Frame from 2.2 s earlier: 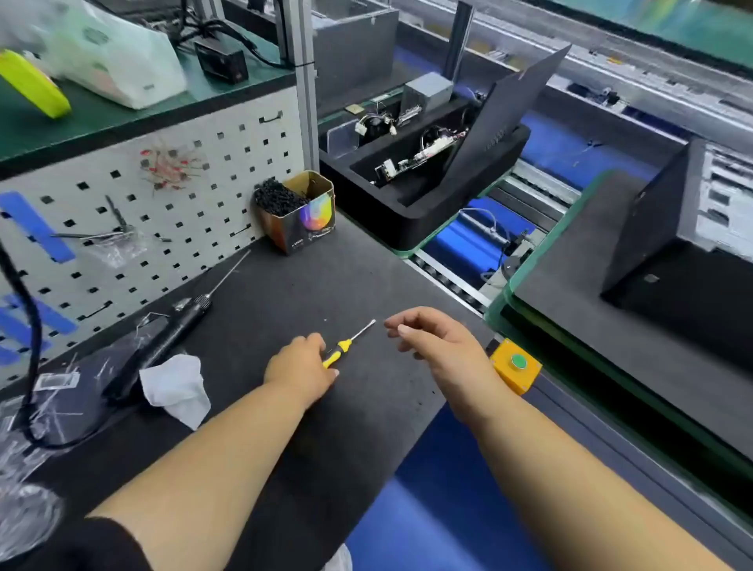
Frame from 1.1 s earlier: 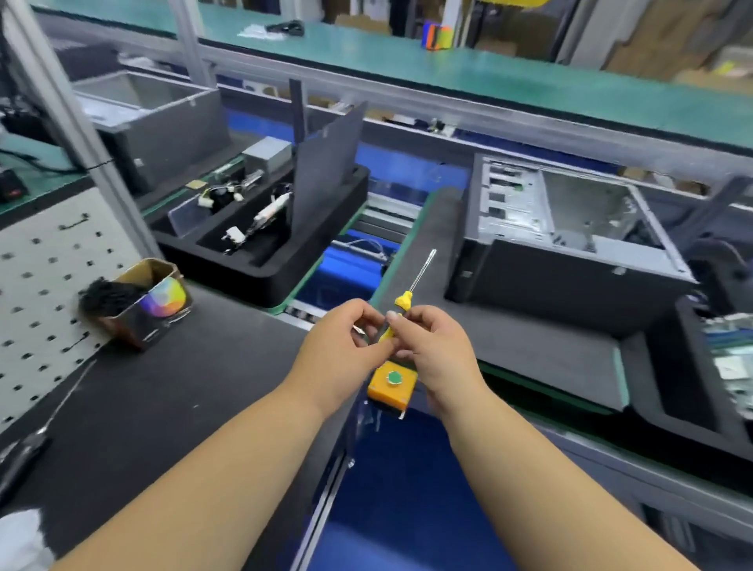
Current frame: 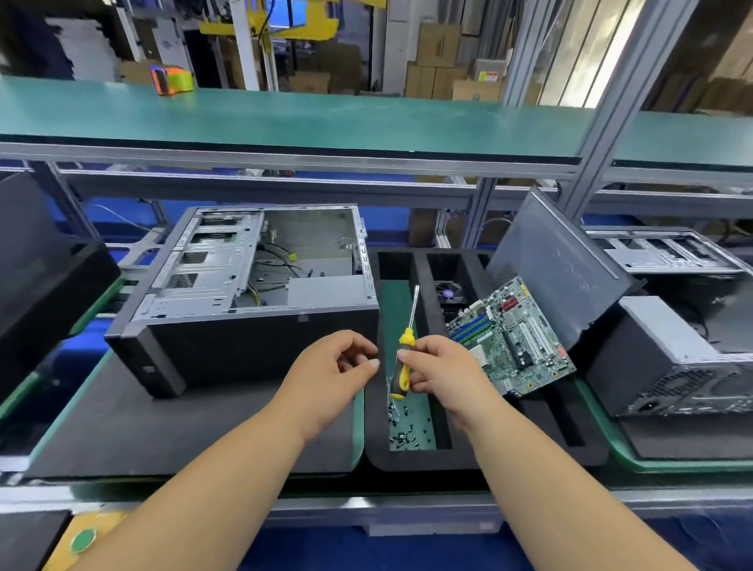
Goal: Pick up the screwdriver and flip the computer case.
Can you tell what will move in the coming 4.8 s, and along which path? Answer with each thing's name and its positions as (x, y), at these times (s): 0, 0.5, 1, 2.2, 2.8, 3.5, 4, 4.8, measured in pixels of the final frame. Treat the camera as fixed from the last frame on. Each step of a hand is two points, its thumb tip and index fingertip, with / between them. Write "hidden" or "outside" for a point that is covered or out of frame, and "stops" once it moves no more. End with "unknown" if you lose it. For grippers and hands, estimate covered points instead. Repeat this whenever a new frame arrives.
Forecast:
yellow and black screwdriver: (408, 339) (457, 394) (456, 395) hidden (448, 404) stops
open black computer case: (259, 288) (259, 288) (259, 288) (259, 279) (255, 278) (251, 285) (258, 289) (225, 293)
left hand: (375, 363)/(379, 357) (379, 361)/(389, 357) (360, 356)/(371, 351) (202, 345)/(176, 293) (170, 322)/(169, 277) (319, 348)/(300, 301) (350, 338)/(326, 298) (242, 378)/(251, 324)
right hand: (398, 354)/(403, 362) (455, 407)/(469, 408) (449, 399)/(468, 400) (275, 304)/(305, 276) (224, 338)/(290, 289) (367, 299)/(339, 283) (369, 315)/(338, 283) (282, 335)/(271, 323)

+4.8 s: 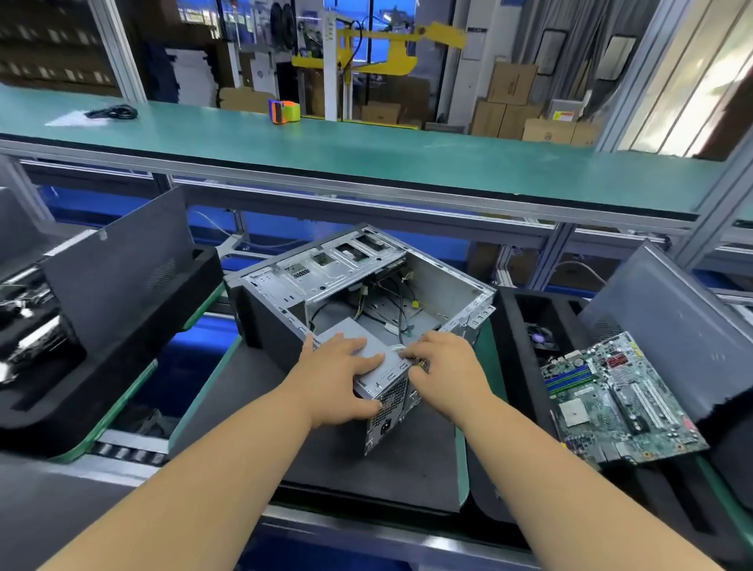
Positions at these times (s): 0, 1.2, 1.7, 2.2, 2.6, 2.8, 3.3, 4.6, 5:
yellow and black screwdriver: (567, 461) (567, 461) (567, 461) (567, 461) (567, 457) (567, 455) (567, 451) (430, 356) (433, 354)
open black computer case: (359, 318) (354, 334) (364, 332) (359, 335) (368, 335) (368, 335) (368, 335) (365, 335) (362, 332)
left hand: (380, 403)/(384, 351) (280, 355)/(265, 320) (271, 334)/(269, 299) (267, 329)/(273, 299) (280, 324)/(298, 309) (332, 339)/(350, 327) (386, 361)/(406, 351) (352, 369)/(353, 343) (358, 368)/(358, 353)
right hand: (414, 366)/(401, 352) (444, 338)/(449, 353) (434, 359)/(438, 381) (425, 363)/(428, 386) (491, 372)/(488, 358) (551, 411)/(551, 402) (560, 458)/(573, 447) (428, 382)/(424, 362) (428, 387)/(427, 361)

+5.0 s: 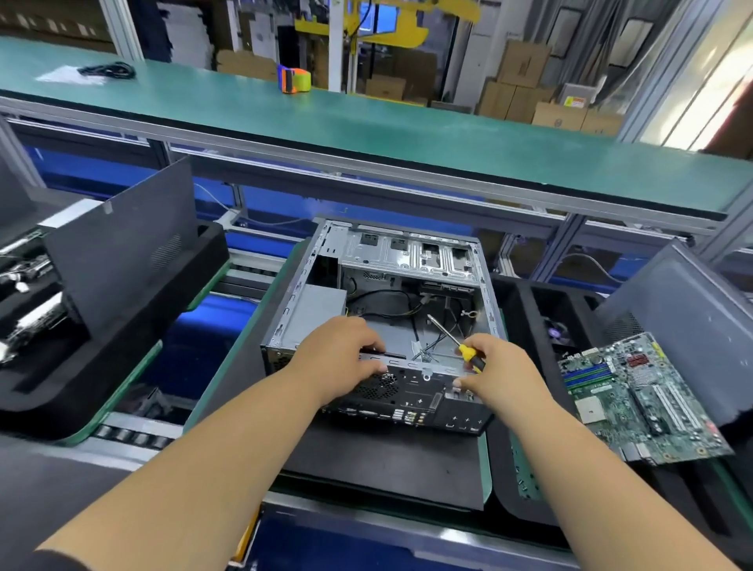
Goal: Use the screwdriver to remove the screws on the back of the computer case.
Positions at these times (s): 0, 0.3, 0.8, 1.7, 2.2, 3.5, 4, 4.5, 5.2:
yellow and black screwdriver: (466, 351) (478, 342) (453, 385) (433, 411) (429, 413) (425, 410) (423, 413) stops
left hand: (386, 362)/(385, 347) (398, 355)/(395, 339) (411, 366)/(411, 330) (419, 359)/(427, 341) (417, 360)/(427, 345) (416, 359)/(427, 341) stops
right hand: (458, 384)/(458, 357) (465, 371)/(474, 350) (445, 387)/(442, 385) (430, 406)/(419, 406) (433, 410)/(409, 402) (419, 401)/(423, 422) (423, 405)/(402, 409) (424, 406)/(396, 421) (409, 404)/(400, 425)

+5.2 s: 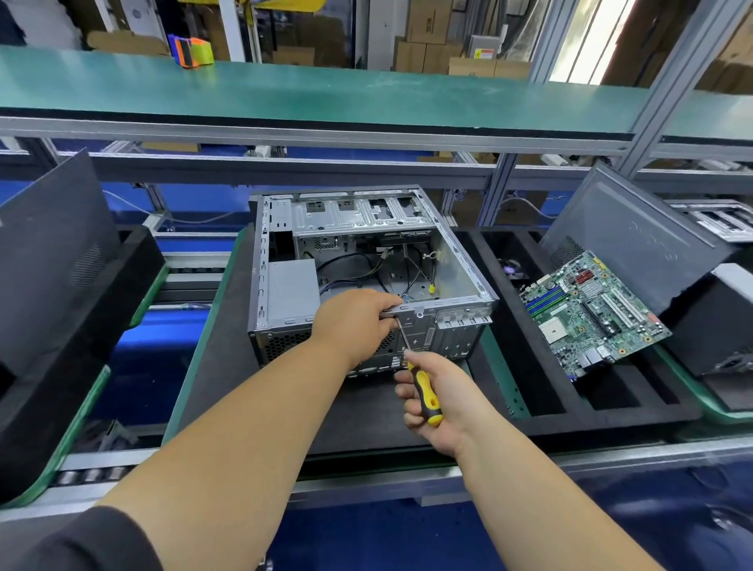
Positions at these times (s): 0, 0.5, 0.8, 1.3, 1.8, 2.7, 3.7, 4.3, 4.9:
yellow and black screwdriver: (414, 365) (415, 363) (415, 364) (417, 356) (430, 338) (438, 348) (430, 347) stops
left hand: (396, 314)/(402, 292) (396, 313)/(403, 294) (396, 314)/(403, 297) (396, 312)/(398, 305) (406, 300)/(407, 299) (408, 305)/(422, 306) (412, 307)/(418, 307) (412, 310)/(420, 308) (419, 311)/(422, 316)
right hand: (399, 356)/(395, 379) (397, 361)/(407, 374) (408, 354)/(406, 375) (413, 347)/(409, 365) (419, 331)/(434, 344) (424, 338)/(427, 351) (415, 342)/(423, 350) (424, 339)/(414, 350) (424, 337)/(409, 351)

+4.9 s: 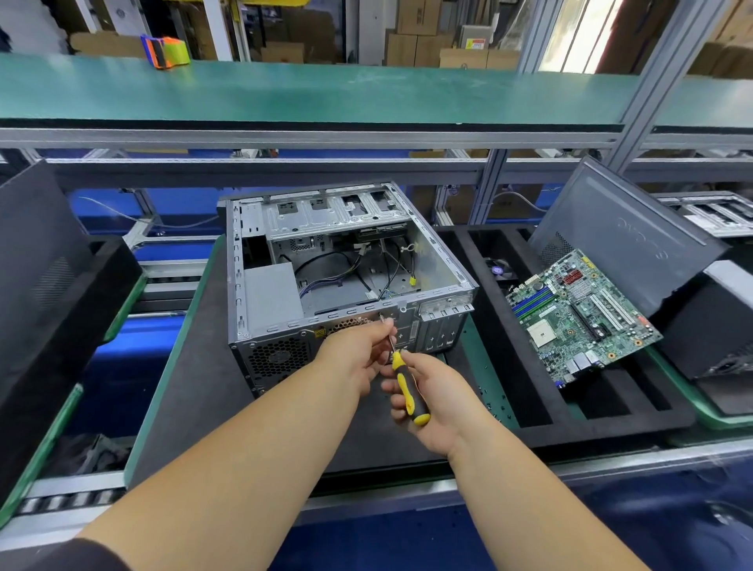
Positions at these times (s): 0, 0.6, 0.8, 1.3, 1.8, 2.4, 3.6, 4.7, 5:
yellow and black screwdriver: (398, 361) (398, 362) (399, 362) (400, 361) (401, 359) (400, 362) (402, 360) (409, 357) (415, 358)
right hand: (395, 353)/(379, 369) (395, 356)/(374, 368) (400, 356)/(378, 369) (389, 364)/(388, 369) (397, 368)/(403, 361) (402, 361)/(392, 359) (402, 370)/(398, 355) (402, 358)/(409, 360) (407, 361)/(418, 357)

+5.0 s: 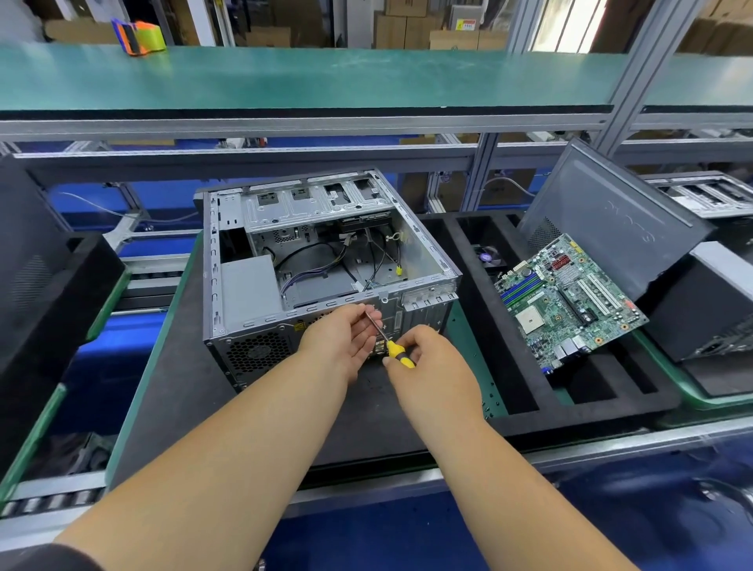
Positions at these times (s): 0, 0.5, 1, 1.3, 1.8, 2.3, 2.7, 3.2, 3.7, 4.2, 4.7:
yellow and black screwdriver: (395, 350) (454, 327) (514, 323) (519, 351) (533, 346) (442, 317) (343, 334) (320, 359) (324, 366) (316, 369) (318, 368)
left hand: (364, 307)/(374, 306) (401, 304)/(415, 310) (474, 325)/(483, 341) (457, 347)/(471, 356) (460, 357)/(476, 362) (399, 322)/(402, 327) (297, 325)/(293, 298) (296, 326)/(305, 295) (296, 324)/(306, 298) (300, 326)/(305, 301) (300, 319)/(305, 302)
right hand: (387, 353)/(398, 348) (448, 327)/(439, 334) (484, 329)/(486, 331) (504, 359)/(507, 363) (523, 354)/(521, 355) (441, 333)/(437, 333) (345, 335)/(332, 343) (321, 357)/(309, 364) (326, 365)/(314, 368) (319, 368)/(293, 381) (320, 359)/(300, 374)

